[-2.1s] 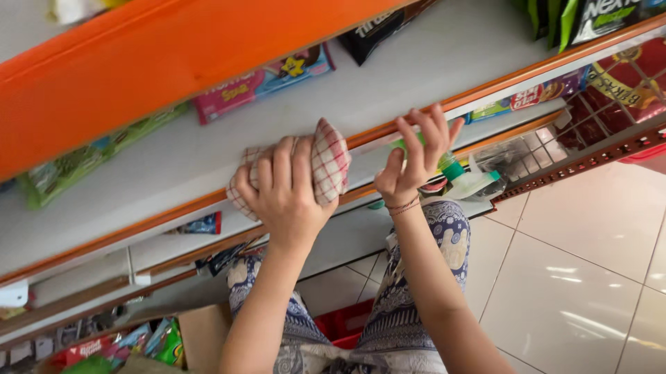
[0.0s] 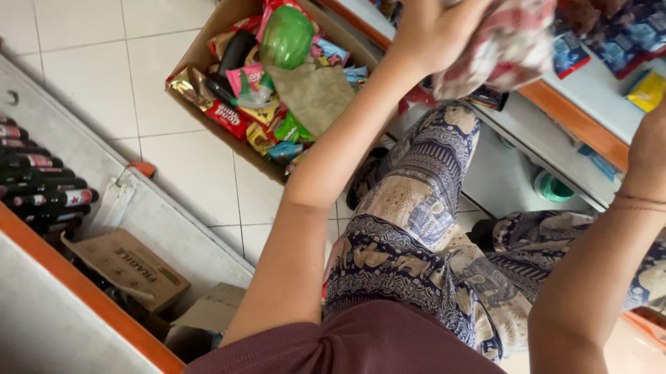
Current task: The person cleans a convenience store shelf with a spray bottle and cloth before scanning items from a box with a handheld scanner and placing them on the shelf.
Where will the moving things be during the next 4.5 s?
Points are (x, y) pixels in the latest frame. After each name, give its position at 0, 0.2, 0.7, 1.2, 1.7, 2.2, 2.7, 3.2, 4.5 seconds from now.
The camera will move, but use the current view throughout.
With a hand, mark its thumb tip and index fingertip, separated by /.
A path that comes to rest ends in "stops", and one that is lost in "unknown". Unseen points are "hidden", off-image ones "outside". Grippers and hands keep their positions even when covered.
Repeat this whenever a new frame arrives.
red and white checkered cloth: hidden (296, 77) (281, 147) (295, 157) (302, 165) (307, 168) stops
olive green cloth: (314, 96) (317, 94) (325, 91) (391, 77) (361, 69) (371, 80) stops
black handheld barcode scanner: (233, 57) (233, 57) (233, 57) (233, 57) (233, 57) (233, 57) (233, 57) (228, 73) (274, 126)
pink and blue Nextar Star pack: (248, 81) (248, 81) (248, 81) (248, 81) (248, 81) (261, 83) (266, 89) stops
green and yellow snack bag: (293, 129) (293, 129) (293, 129) (293, 129) (293, 129) (341, 122) (343, 123) (340, 117) (336, 122)
right hand: (662, 93)/(658, 90) (525, 114)/(548, 85) (330, 132)/(347, 76) (376, 108)/(390, 89) (359, 100)/(374, 57) (340, 126)/(347, 117) (344, 127)/(351, 119) (345, 121)/(351, 113) (317, 155)/(318, 148)

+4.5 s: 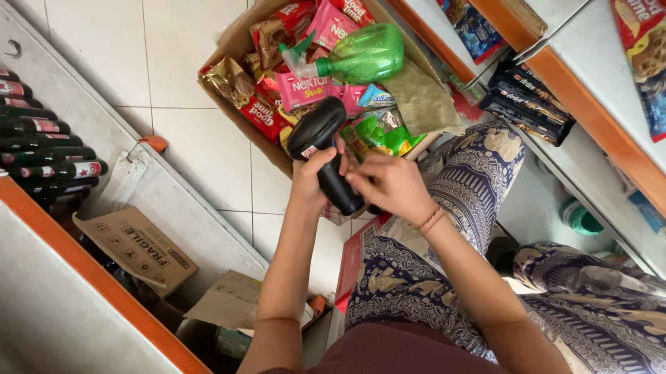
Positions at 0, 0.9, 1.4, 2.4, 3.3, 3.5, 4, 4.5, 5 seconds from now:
black handheld barcode scanner: (325, 151) (336, 151) (469, 189) (635, 349) outside outside outside outside outside
light blue chocolate snack pack: (377, 98) (406, 114) (502, 203) (579, 256) (559, 281) (561, 279) (566, 274) (574, 211) outside
left hand: (333, 150)/(336, 131) (345, 160)/(345, 138) (407, 211)/(428, 171) (511, 298)/(529, 276) (500, 341)/(534, 319) (502, 361)/(558, 307) (481, 319)/(512, 255) (497, 256)/(523, 182) (634, 39)/outside
right hand: (355, 177)/(357, 170) (419, 126)/(420, 121) (545, 224)/(554, 229) (601, 291)/(586, 255) (573, 314)/(563, 275) (570, 317)/(560, 271) (554, 319)/(570, 265) (610, 246)/(625, 222) outside

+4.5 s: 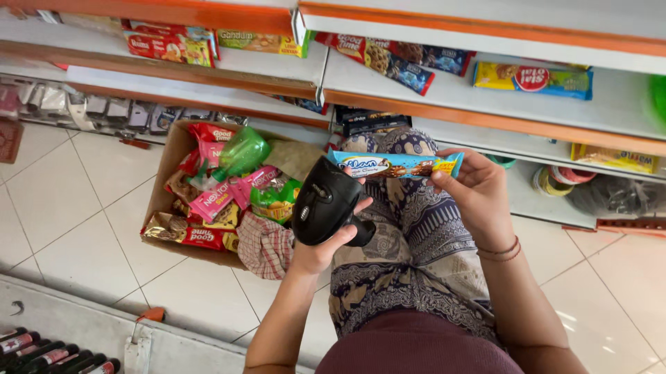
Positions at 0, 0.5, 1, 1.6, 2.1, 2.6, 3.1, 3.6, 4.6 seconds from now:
red and white checkered cloth: (264, 245) (264, 245) (264, 245) (264, 245) (264, 245) (259, 233) (228, 231) (255, 240) (255, 240)
black handheld barcode scanner: (328, 205) (289, 26) (298, 17) (236, 166) (257, 232) (233, 236) (238, 201) (248, 185) (460, 251)
light blue chocolate snack pack: (395, 166) outside outside hidden hidden hidden hidden hidden outside
pink and blue Nextar Star pack: (260, 181) (260, 181) (260, 181) (260, 181) (260, 181) (260, 181) (260, 181) (265, 167) (415, 179)
green and yellow snack bag: (276, 201) (276, 201) (276, 201) (276, 201) (276, 201) (275, 200) (287, 199) (300, 203) (300, 203)
left hand: (355, 227)/(339, 171) (316, 69)/(312, 38) (317, 55)/(310, 32) (264, 179)/(253, 168) (269, 234)/(253, 230) (253, 233)/(241, 228) (252, 206)/(242, 199) (268, 195)/(251, 183) (435, 270)/(462, 214)
right hand: (435, 173)/(434, 152) (437, 7)/outside (434, 1)/outside (482, 33)/(468, 40) (277, 215)/(248, 178) (280, 207)/(260, 184) (290, 213)/(275, 196) (282, 184)/(271, 176) (460, 196)/(442, 185)

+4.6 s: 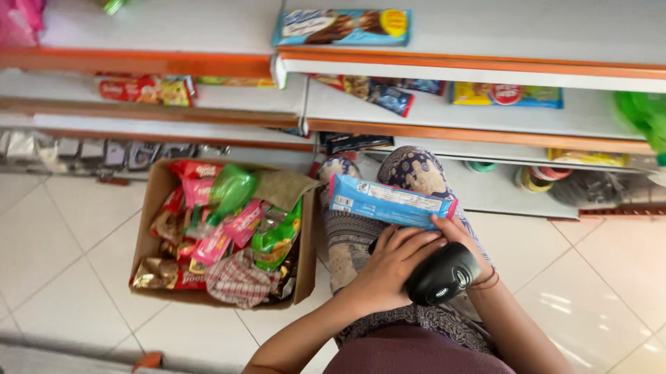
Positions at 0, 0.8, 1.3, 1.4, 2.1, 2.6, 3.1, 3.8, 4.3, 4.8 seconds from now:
black handheld barcode scanner: (441, 274) (541, 230) (588, 252) (587, 254) (524, 238) (478, 250) (536, 168) (619, 65) (620, 66) (396, 186)
pink and blue Nextar Star pack: (392, 203) (617, 206) (627, 215) (626, 207) (591, 195) (537, 222) (637, 150) outside outside (657, 37)
left hand: (420, 294)/(440, 239) (557, 256)/(548, 242) (603, 277)/(596, 263) (606, 279)/(596, 259) (552, 277)/(525, 219) (496, 275)/(496, 226) (552, 202)/(555, 173) (628, 102)/(622, 44) (622, 101)/(621, 48) (419, 205)/(404, 192)
right hand: (436, 217)/(419, 205) (651, 232)/(637, 213) (656, 238)/(641, 221) (654, 233)/(636, 216) (602, 253)/(554, 211) (568, 241)/(564, 218) outside outside outside (620, 112)/(664, 94)

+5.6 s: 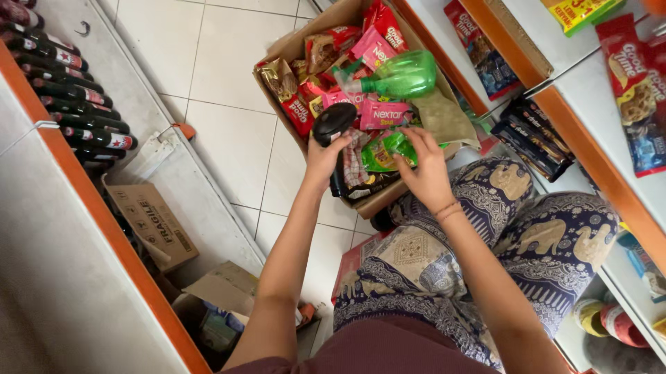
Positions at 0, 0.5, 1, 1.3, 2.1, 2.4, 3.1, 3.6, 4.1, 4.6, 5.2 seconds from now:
black handheld barcode scanner: (334, 131) (366, 125) (397, 150) (432, 187) (462, 214) (496, 238) outside outside outside outside outside
pink and blue Nextar Star pack: (386, 114) (386, 114) (391, 120) (405, 131) (533, 221) (565, 255) (664, 314) outside outside outside outside
left hand: (347, 138)/(344, 130) (372, 139)/(371, 129) (396, 175)/(393, 142) (416, 210)/(425, 171) (463, 243)/(463, 227) (495, 267)/(497, 250) outside outside outside outside outside
right hand: (396, 158)/(406, 129) (384, 168)/(397, 132) (386, 174)/(398, 138) (409, 168)/(422, 139) (555, 260)/(558, 242) (587, 298)/(596, 278) (604, 332)/(649, 336) outside outside outside outside

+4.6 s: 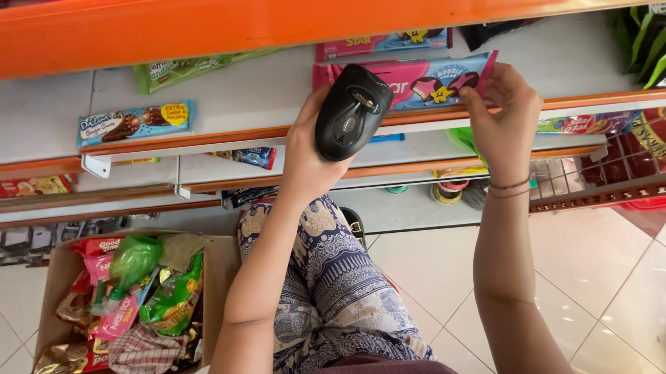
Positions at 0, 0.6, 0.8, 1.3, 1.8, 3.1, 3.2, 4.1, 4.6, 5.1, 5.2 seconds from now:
black handheld barcode scanner: (352, 112) (352, 110) (350, 109) (345, 108) (317, 111) (95, 333) (103, 329) (77, 341) (85, 346) (128, 334) (132, 330)
pink and blue Nextar Star pack: (414, 83) (409, 82) (408, 84) (403, 79) (388, 86) hidden hidden hidden hidden hidden hidden
pink and blue Nextar Star pack: (122, 315) (122, 315) (122, 315) (122, 315) (122, 315) (137, 287) (144, 286) (141, 279) (139, 275) (228, 222) (244, 218)
left hand: (359, 134)/(351, 98) (354, 132)/(348, 96) (353, 131)/(349, 101) (354, 129)/(345, 98) (329, 138)/(318, 109) (101, 327)/(100, 322) (108, 321)/(109, 318) (99, 341)/(85, 338) (109, 345)/(94, 331) (148, 340)/(138, 332) (152, 338)/(144, 328)
right hand: (465, 89)/(474, 75) (456, 97)/(467, 70) (454, 102)/(467, 70) (427, 257)/(445, 172) outside (115, 328)/(95, 323) (116, 328)/(99, 322) (116, 319)/(123, 314) (101, 303)/(91, 295) (197, 249)/(193, 240) (219, 246)/(216, 231)

